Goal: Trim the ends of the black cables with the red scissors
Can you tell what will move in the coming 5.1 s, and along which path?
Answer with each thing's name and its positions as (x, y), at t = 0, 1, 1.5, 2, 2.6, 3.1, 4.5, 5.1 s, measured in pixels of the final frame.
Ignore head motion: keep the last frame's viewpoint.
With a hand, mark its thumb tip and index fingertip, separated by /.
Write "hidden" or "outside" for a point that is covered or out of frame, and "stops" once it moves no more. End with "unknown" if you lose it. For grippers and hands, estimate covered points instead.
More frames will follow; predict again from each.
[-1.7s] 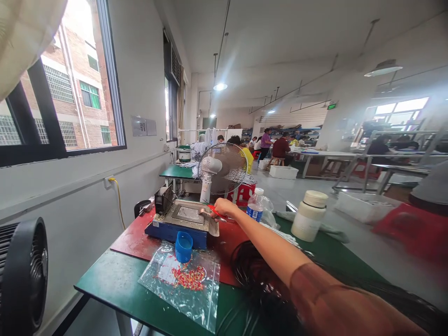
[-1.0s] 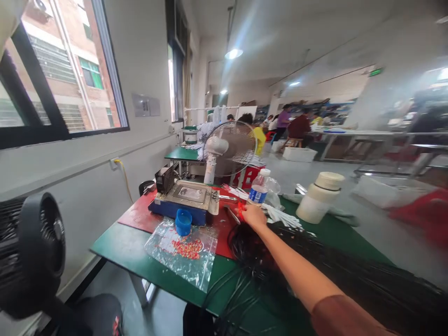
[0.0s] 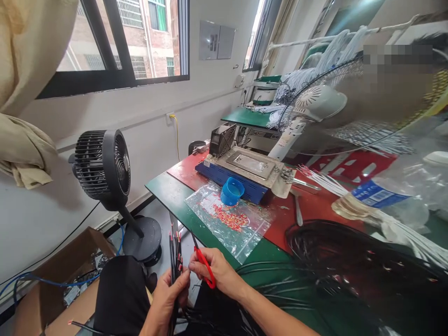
red-handled scissors: (202, 261) (199, 281) (197, 279) (200, 270) (200, 273) stops
bundle of black cables: (175, 273) (163, 271) (164, 273) (172, 275) (177, 276) (177, 278) (175, 277) (174, 275)
left hand: (187, 270)/(186, 274) (177, 262)/(176, 263) (176, 264)/(177, 263) (186, 275)/(185, 273) (187, 274)/(189, 280) (186, 277)/(189, 289) (188, 281)/(186, 283) (187, 279)/(185, 281)
right hand: (191, 265)/(193, 271) (190, 282)/(209, 286) (187, 279)/(202, 290) (188, 268)/(194, 285) (191, 266)/(193, 289) (192, 272)/(193, 295) (191, 269)/(197, 292) (192, 268)/(195, 291)

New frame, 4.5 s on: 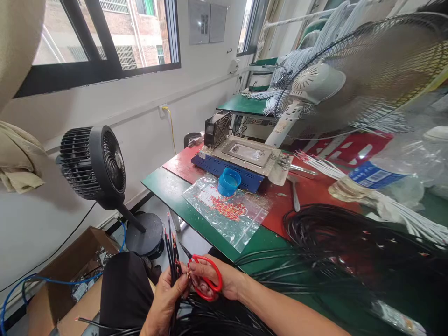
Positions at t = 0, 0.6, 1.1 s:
left hand: (187, 274)/(186, 276) (186, 272)/(185, 274) (184, 267)/(183, 267)
right hand: (189, 263)/(196, 284) (190, 262)/(194, 283) (186, 276)/(195, 278)

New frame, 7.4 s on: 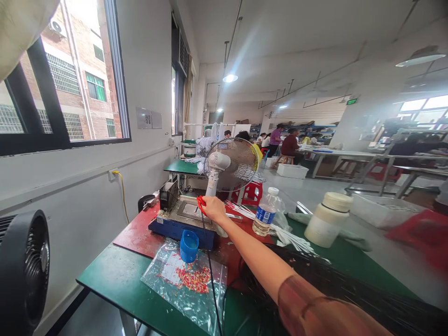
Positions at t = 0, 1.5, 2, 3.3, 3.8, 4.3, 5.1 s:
red-handled scissors: (201, 203) (193, 323) outside outside outside outside outside
single black cable: (211, 271) outside outside outside outside outside outside
right hand: (200, 202)/(202, 206) (192, 313)/(196, 327) outside outside outside outside outside

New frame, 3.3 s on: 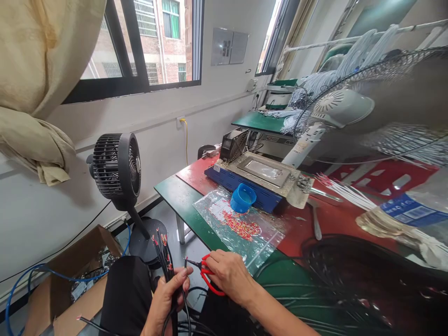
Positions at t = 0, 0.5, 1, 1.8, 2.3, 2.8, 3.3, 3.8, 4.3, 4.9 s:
red-handled scissors: (206, 271) (204, 268) (205, 271) (204, 269) (205, 269) (206, 271) (214, 268) (212, 283) stops
left hand: (184, 267)/(190, 271) (181, 267)/(184, 273) (182, 267)/(186, 273) (178, 265)/(183, 270) (179, 267)/(184, 271) (182, 270)/(186, 275) (186, 267)/(191, 267) (184, 268)/(182, 261) stops
right hand: (205, 265)/(209, 269) (204, 269)/(207, 265) (205, 268)/(209, 269) (205, 270)/(208, 267) (205, 266)/(209, 267) (205, 264)/(211, 271) (199, 270)/(211, 280) (202, 278)/(203, 304) (200, 281)/(203, 309) (199, 275)/(199, 301)

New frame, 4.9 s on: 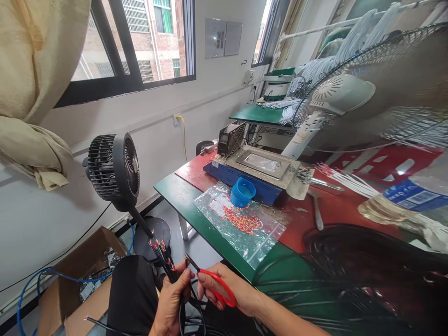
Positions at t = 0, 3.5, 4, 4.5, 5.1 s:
red-handled scissors: (211, 282) outside outside outside (207, 256)
bundle of black cables: (171, 273) hidden hidden (177, 264) (171, 270)
right hand: (200, 273)/(201, 298) outside outside unknown

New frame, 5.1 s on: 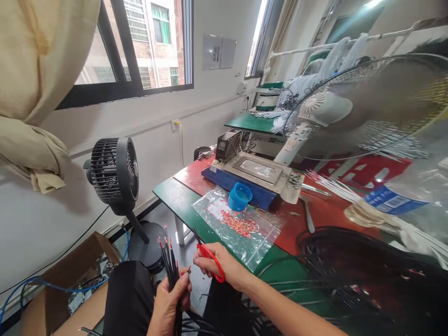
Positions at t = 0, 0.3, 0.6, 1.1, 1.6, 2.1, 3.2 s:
red-handled scissors: (209, 259) (209, 262) (210, 260) (209, 262) (203, 280) (204, 280) (206, 269)
left hand: (186, 272)/(187, 271) (192, 273)/(194, 288) (192, 270)/(194, 283) (189, 266)/(190, 271) (181, 263)/(181, 264) (182, 264)/(183, 265) (189, 273)/(194, 289)
right hand: (195, 261)/(196, 267) (200, 270)/(191, 271) (202, 268)/(195, 269) (196, 265)/(199, 273) (191, 285)/(209, 288) (192, 279)/(213, 286) (195, 265)/(199, 282)

